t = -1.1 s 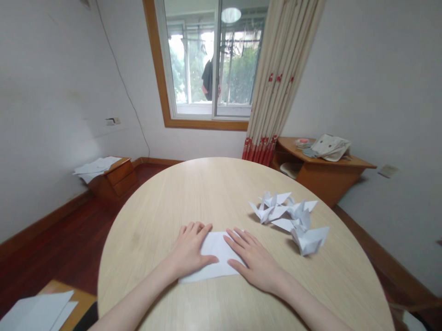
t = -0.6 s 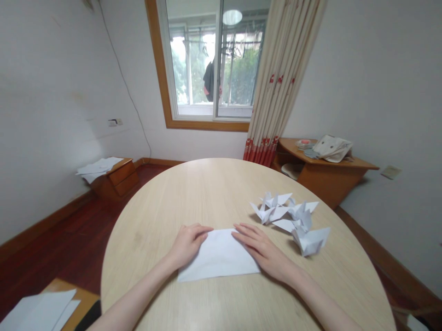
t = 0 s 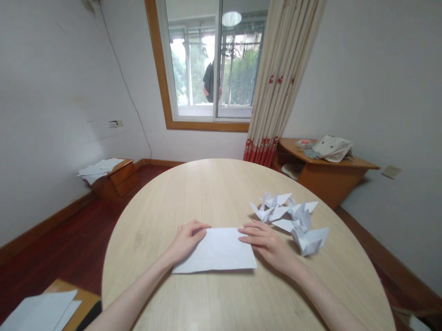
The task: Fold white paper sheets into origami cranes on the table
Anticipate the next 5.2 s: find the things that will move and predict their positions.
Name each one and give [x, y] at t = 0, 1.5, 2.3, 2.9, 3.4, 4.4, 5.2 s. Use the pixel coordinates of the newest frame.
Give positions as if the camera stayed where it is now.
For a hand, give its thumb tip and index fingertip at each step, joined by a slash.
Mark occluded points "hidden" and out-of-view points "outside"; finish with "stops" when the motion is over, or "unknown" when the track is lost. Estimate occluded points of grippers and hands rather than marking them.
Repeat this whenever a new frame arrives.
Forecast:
white origami paper sheet: [218, 249] [223, 231] [225, 235] [227, 236] [226, 238] [223, 237] [223, 231]
left hand: [207, 229]/[212, 230] [207, 230]/[200, 219] [209, 236]/[210, 236] [210, 236]/[214, 241] [203, 243]/[215, 236] [196, 241]/[216, 227] [208, 222]/[210, 200]
right hand: [250, 240]/[237, 241] [252, 229]/[252, 230] [250, 231]/[250, 233] [251, 233]/[248, 234] [252, 235]/[248, 236] [252, 235]/[248, 237] [255, 233]/[250, 232]

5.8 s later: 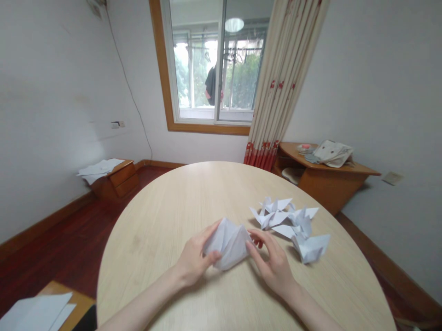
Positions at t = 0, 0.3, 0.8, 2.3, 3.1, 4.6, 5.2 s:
white origami paper sheet: [227, 244] [228, 243] [230, 243] [230, 252] [231, 259] [233, 261] [232, 267]
left hand: [224, 250]/[223, 221] [224, 264]/[225, 219] [224, 244]/[221, 231] [228, 264]/[224, 238] [231, 279]/[227, 238] [229, 267]/[229, 239] [219, 253]/[224, 238]
right hand: [251, 243]/[247, 234] [251, 243]/[246, 236] [246, 246]/[253, 220] [238, 254]/[234, 238] [236, 290]/[228, 239] [242, 264]/[228, 240] [244, 251]/[232, 237]

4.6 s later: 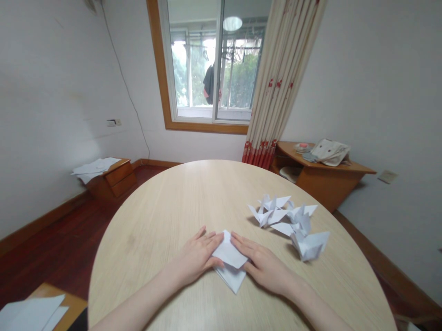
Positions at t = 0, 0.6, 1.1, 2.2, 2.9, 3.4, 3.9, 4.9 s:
left hand: [227, 266]/[227, 237] [217, 252]/[222, 236] [221, 250]/[230, 248] [226, 260]/[222, 258] [226, 259]/[219, 259] [225, 257]/[224, 253] [223, 262]/[228, 253] [227, 271]/[225, 256]
right hand: [240, 263]/[226, 238] [242, 250]/[230, 235] [245, 244]/[237, 236] [240, 258]/[230, 259] [240, 254]/[238, 259] [247, 259]/[239, 265] [241, 257]/[236, 264] [235, 254]/[230, 256]

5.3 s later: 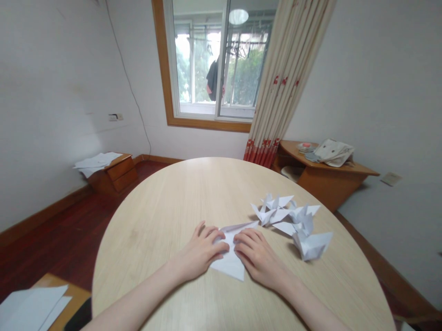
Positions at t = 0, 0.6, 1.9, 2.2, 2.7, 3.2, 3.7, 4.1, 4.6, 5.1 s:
white origami paper sheet: [231, 251] [227, 246] [223, 241] [223, 245] [226, 247] [227, 247] [226, 247] [227, 247] [226, 248] [222, 248]
left hand: [221, 253]/[227, 252] [214, 243]/[226, 244] [214, 253]/[218, 256] [217, 253]/[217, 261] [218, 251]/[228, 235] [223, 254]/[229, 239] [225, 254]/[229, 238] [224, 255]/[228, 238] [224, 263]/[230, 241] [224, 258]/[228, 253]
right hand: [238, 251]/[233, 253] [236, 254]/[228, 249] [236, 259]/[225, 251] [237, 258]/[230, 261] [242, 253]/[232, 250] [239, 257]/[225, 236] [235, 255]/[225, 236] [232, 255]/[226, 234] [235, 254]/[226, 233] [238, 255]/[224, 244]

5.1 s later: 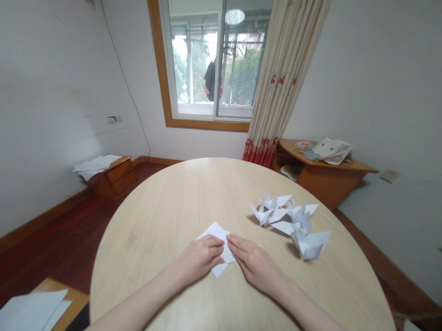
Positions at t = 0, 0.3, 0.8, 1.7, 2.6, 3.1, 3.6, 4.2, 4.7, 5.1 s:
left hand: [223, 259]/[226, 254] [223, 259]/[224, 256] [224, 253]/[224, 255] [223, 251]/[222, 256] [216, 253]/[221, 251] [214, 254]/[225, 251] [214, 254]/[230, 256] [224, 266]/[226, 253] [223, 254]/[223, 246] [221, 258]/[220, 240]
right hand: [237, 255]/[222, 245] [238, 255]/[223, 253] [235, 259]/[231, 259] [232, 251]/[232, 256] [240, 249]/[233, 250] [244, 252]/[235, 251] [239, 252]/[222, 239] [237, 253]/[223, 239] [234, 258]/[224, 245] [235, 258]/[226, 255]

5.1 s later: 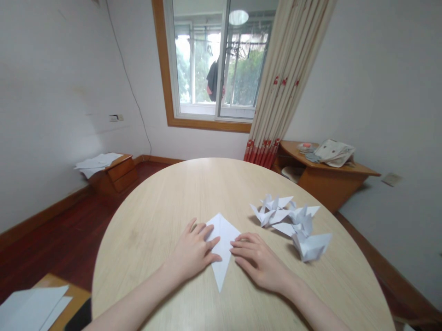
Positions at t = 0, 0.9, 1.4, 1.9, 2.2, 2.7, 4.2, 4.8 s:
white origami paper sheet: [222, 248] [231, 243] [231, 252] [232, 255] stops
left hand: [222, 258]/[221, 240] [213, 246]/[226, 246] [215, 250]/[227, 251] [224, 266]/[224, 254] [223, 257]/[224, 255] [220, 254]/[224, 252] [221, 260]/[226, 253] [216, 261]/[222, 262]
right hand: [236, 258]/[227, 254] [235, 266]/[227, 272] [234, 264]/[225, 256] [233, 259]/[229, 261] [233, 256]/[230, 261] [233, 255]/[229, 257] [241, 257]/[230, 252] [236, 259]/[222, 255]

